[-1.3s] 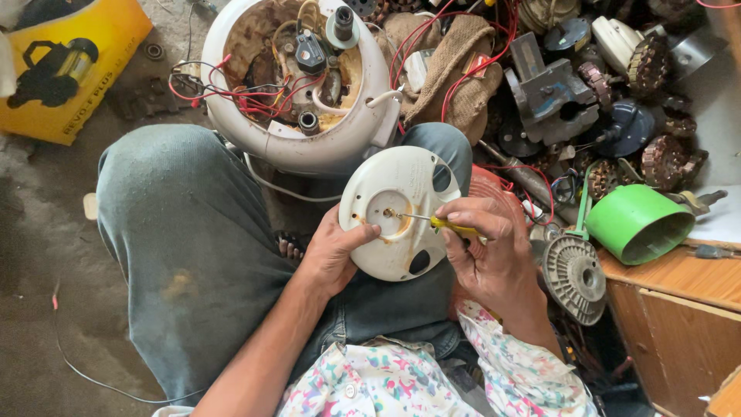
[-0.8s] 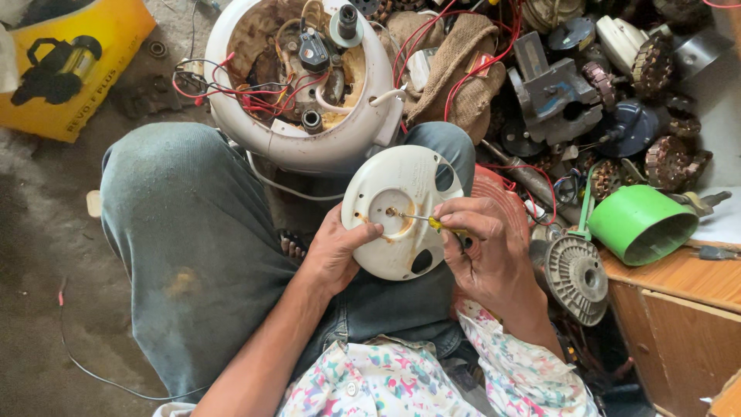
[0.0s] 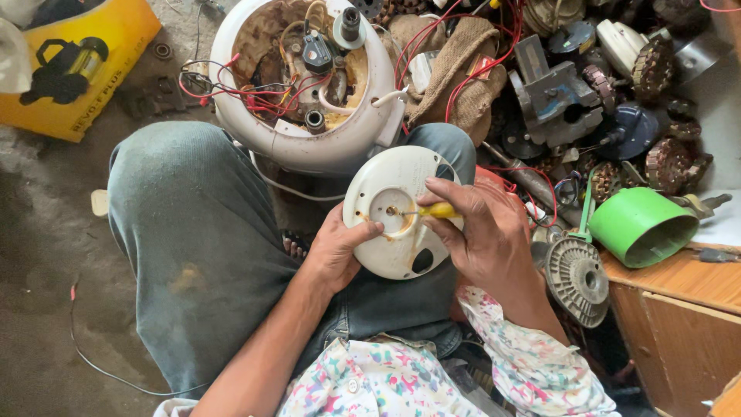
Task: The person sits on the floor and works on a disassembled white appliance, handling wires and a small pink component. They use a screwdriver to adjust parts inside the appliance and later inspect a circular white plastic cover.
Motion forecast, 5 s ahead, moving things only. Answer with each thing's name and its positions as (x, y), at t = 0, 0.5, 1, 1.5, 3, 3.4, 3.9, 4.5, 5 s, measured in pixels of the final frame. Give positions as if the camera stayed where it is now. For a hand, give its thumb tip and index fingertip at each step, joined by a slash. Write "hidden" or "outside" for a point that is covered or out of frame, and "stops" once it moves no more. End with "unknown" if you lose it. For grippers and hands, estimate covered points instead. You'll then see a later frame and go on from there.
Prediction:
round white plastic cover: (403, 213) (403, 213) (403, 212) (403, 213) (399, 219) (398, 222) (398, 227) (394, 234) (395, 241)
left hand: (382, 228)/(383, 197) (382, 228)/(383, 195) (381, 226)/(383, 196) (382, 225)/(382, 196) (376, 229)/(386, 203) (366, 222)/(383, 199) (356, 212)/(369, 195) (353, 214)/(369, 195) (359, 217)/(374, 194)
right hand: (423, 218)/(439, 179) (419, 212)/(439, 173) (419, 220)/(434, 179) (417, 215)/(436, 175) (411, 266)/(439, 196) (404, 268)/(441, 203) (411, 280)/(451, 208) (404, 287)/(452, 212) (417, 294)/(447, 223)

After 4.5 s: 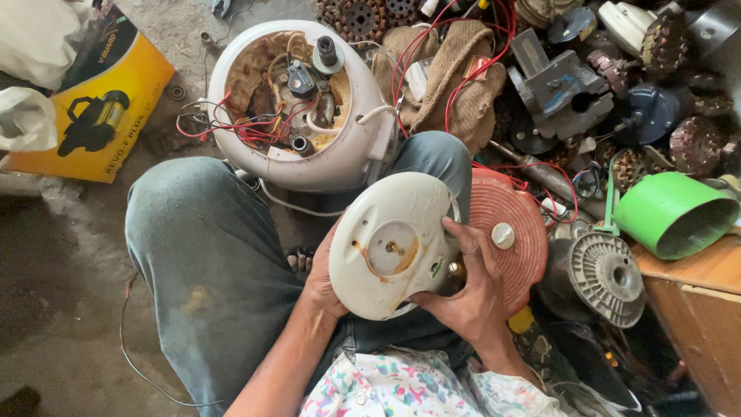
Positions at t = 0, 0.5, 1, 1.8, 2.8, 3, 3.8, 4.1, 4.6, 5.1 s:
round white plastic cover: (394, 246) (396, 252) (397, 254) (412, 271) (409, 252) (411, 250) (410, 250) (410, 250) (408, 251) (402, 260)
left hand: (353, 228)/(369, 208) (359, 232)/(373, 207) (364, 239)/(377, 208) (393, 260)/(413, 217) (387, 243)/(380, 188) (389, 240)/(378, 182) (382, 237)/(389, 197) (382, 237)/(386, 197) (378, 239)/(388, 208) (362, 240)/(373, 215)
right hand: (408, 298)/(447, 219) (422, 303)/(445, 230) (421, 303)/(447, 232) (424, 316)/(467, 258) (403, 298)/(454, 251) (401, 298)/(454, 253) (400, 299)/(453, 254) (399, 299)/(453, 255) (398, 301)/(451, 255) (513, 269)/(522, 254)

